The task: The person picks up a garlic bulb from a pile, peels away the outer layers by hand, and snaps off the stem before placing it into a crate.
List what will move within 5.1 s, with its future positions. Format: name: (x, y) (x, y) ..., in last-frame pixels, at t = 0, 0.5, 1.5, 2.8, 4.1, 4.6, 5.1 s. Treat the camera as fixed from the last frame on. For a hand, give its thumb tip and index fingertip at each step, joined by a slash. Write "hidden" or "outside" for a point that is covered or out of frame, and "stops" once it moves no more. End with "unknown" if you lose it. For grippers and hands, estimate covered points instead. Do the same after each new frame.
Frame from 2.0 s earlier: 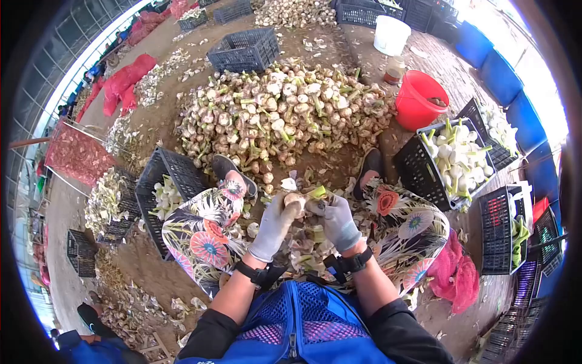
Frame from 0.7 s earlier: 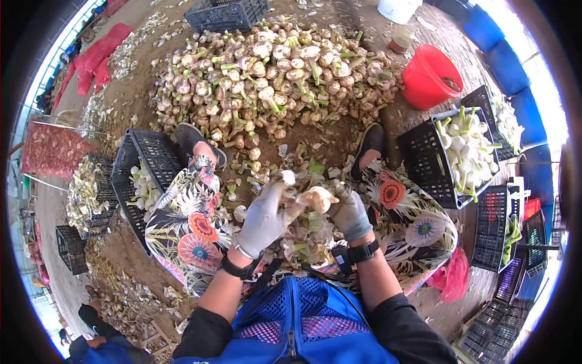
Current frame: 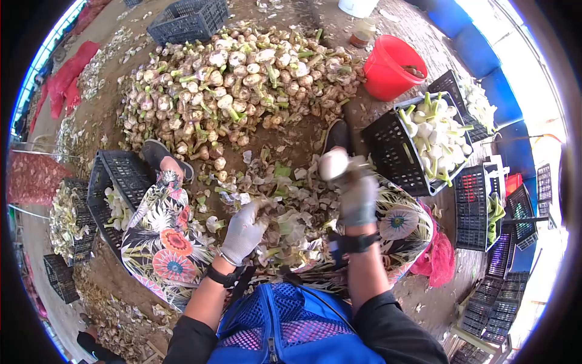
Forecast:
garlic bulb with green stem: (221, 176) (221, 176) (250, 198) (254, 216) (289, 195) (279, 201) (267, 203)
left hand: (270, 215)/(270, 202) (242, 201)/(240, 189) (248, 202)/(236, 186) (240, 205)/(262, 209) (263, 220)/(253, 210) (258, 217)/(255, 207) (239, 209)/(240, 195)
right hand: (358, 162)/(350, 162) (251, 166)/(247, 162) (256, 184)/(251, 185) (262, 219)/(256, 207) (303, 191)/(297, 192) (287, 191)/(286, 191) (268, 192)/(266, 189)

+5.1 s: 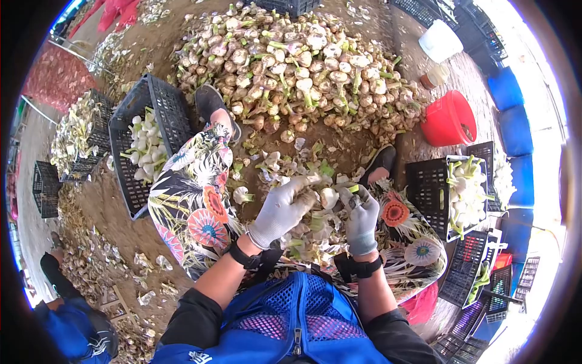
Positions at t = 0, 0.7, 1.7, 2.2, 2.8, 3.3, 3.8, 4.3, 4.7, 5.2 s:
garlic bulb with green stem: (328, 197) (316, 196) hidden hidden hidden hidden hidden hidden hidden hidden
garlic bulb with green stem: (287, 136) (287, 136) (287, 136) (308, 183) (307, 179) (310, 208) (332, 198) (326, 190) (335, 200) (326, 197)
left hand: (313, 195)/(318, 181) (307, 192)/(308, 205) (296, 173)/(290, 165) (305, 182)/(292, 156) (306, 189)/(305, 168) (305, 191)/(319, 197) (313, 192)/(316, 194) (333, 193)/(332, 181) (327, 206)/(333, 189) (321, 200)/(325, 191)
right hand: (344, 189)/(340, 185) (337, 191)/(328, 189) (293, 138)/(282, 128) (321, 155)/(315, 155) (325, 188)/(318, 174) (336, 210)/(322, 190) (355, 196)/(349, 192) (346, 208)/(341, 191) (349, 204)/(348, 191) (342, 207)/(344, 194)

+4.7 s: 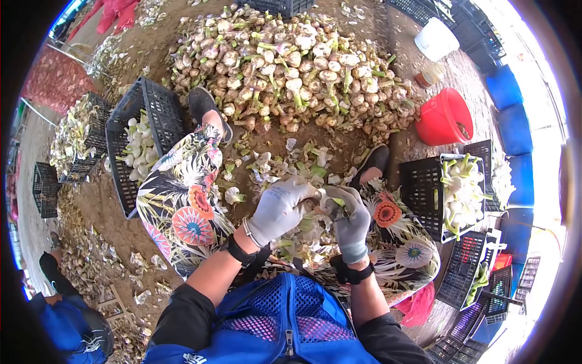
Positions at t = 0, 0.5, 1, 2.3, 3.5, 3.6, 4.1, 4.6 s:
garlic bulb with green stem: (325, 200) (316, 197) (322, 212) (379, 192) hidden hidden hidden hidden
garlic bulb with green stem: hidden hidden hidden hidden hidden hidden (282, 151) (300, 177)
left hand: (310, 206)/(316, 189) (305, 200)/(309, 190) (310, 214)/(314, 207) (327, 206)/(320, 205) (289, 180)/(285, 166) (291, 175)/(286, 165) (280, 160)/(265, 142) (305, 182)/(300, 165)
right hand: (333, 204)/(331, 190) (325, 207)/(326, 193) (340, 204)/(337, 196) (412, 196)/(406, 192) (290, 134)/(293, 122) (280, 123)/(284, 106) (292, 138)/(289, 134) (317, 175)/(310, 178)

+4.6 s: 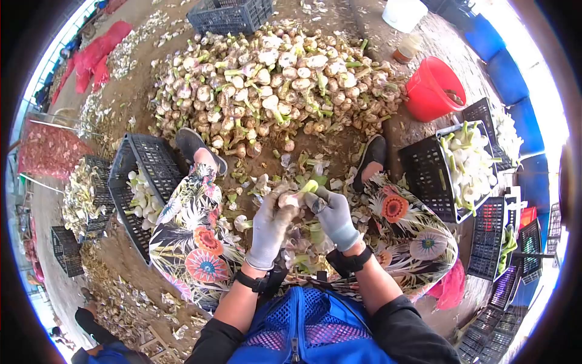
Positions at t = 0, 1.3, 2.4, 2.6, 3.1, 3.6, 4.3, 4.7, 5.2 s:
garlic bulb with green stem: (289, 201) (318, 219) hidden hidden hidden hidden hidden hidden hidden
garlic bulb with green stem: (289, 145) (289, 145) (280, 165) (277, 190) (289, 206) (293, 233) (337, 206) (327, 206) (154, 175)
left hand: (293, 206)/(287, 188) (324, 232)/(315, 205) (276, 189)/(260, 180) (284, 195)/(268, 178) (287, 210)/(287, 193) (283, 216)/(300, 226) (308, 246)/(315, 241) (314, 228)/(306, 219) (147, 187)/(161, 168)
right hand: (306, 194)/(301, 198) (329, 216)/(325, 210) (284, 151)/(276, 144) (289, 169)/(284, 163) (307, 201)/(302, 196) (310, 223)/(300, 214) (356, 195)/(351, 200) (349, 191)/(344, 194) (280, 134)/(288, 125)

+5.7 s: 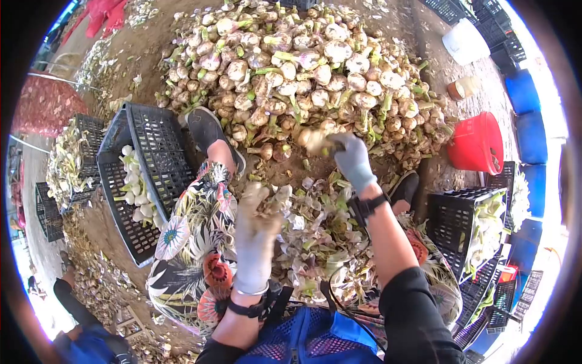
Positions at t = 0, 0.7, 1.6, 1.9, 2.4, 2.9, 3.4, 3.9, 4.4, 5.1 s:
garlic bulb with thick green stem: (312, 140) (334, 268) (353, 309) (358, 291) (366, 282) (485, 239) hidden hidden hidden hidden
garlic bulb with green stem: hidden hidden hidden hidden hidden hidden (315, 158) (322, 229) (329, 248) (332, 255)
left hand: (276, 214)/(256, 185) (338, 281)/(339, 254) (356, 305)/(363, 306) (348, 283)/(353, 274) (365, 301)/(355, 290) (339, 271)/(335, 252) (329, 242)/(318, 226) (335, 248)/(323, 222) (346, 275)/(344, 254) (348, 282)/(344, 256)
right hand: (339, 152)/(327, 139) (362, 266)/(354, 255) (381, 290)/(381, 268) (379, 286)/(372, 274) (387, 268)/(376, 267) (478, 246)/(486, 243) (314, 197)/(308, 177) (343, 222)/(336, 215) (358, 259)/(351, 250) (371, 271)/(361, 265)

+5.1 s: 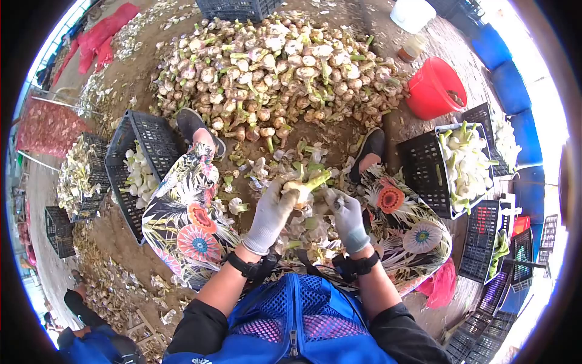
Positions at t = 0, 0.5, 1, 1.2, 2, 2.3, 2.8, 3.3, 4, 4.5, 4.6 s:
garlic bulb with green stem: (296, 193) (298, 192) (304, 225) (303, 217) (343, 186) (341, 191) (472, 152) hidden hidden hidden hidden
brownish garlic bulb: hidden hidden hidden hidden hidden hidden hidden hidden (281, 143) (277, 170) (275, 166)
left hand: (298, 194)/(296, 180) (305, 198)/(298, 180) (300, 198)/(316, 203) (297, 194)/(318, 195) (294, 214)/(284, 196) (333, 214)/(332, 217) (305, 204)/(300, 204) (288, 179)/(288, 170) (282, 181)/(279, 174) (283, 180)/(280, 157) (288, 171)/(273, 156)
right hand: (327, 192)/(320, 193) (317, 193)/(313, 188) (314, 203)/(308, 190) (332, 197)/(326, 180) (365, 186)/(360, 180) (362, 188)/(352, 182) (476, 159)/(477, 158) (314, 130)/(308, 116) (284, 147)/(291, 140) (292, 174)/(287, 171) (312, 154)/(305, 154)

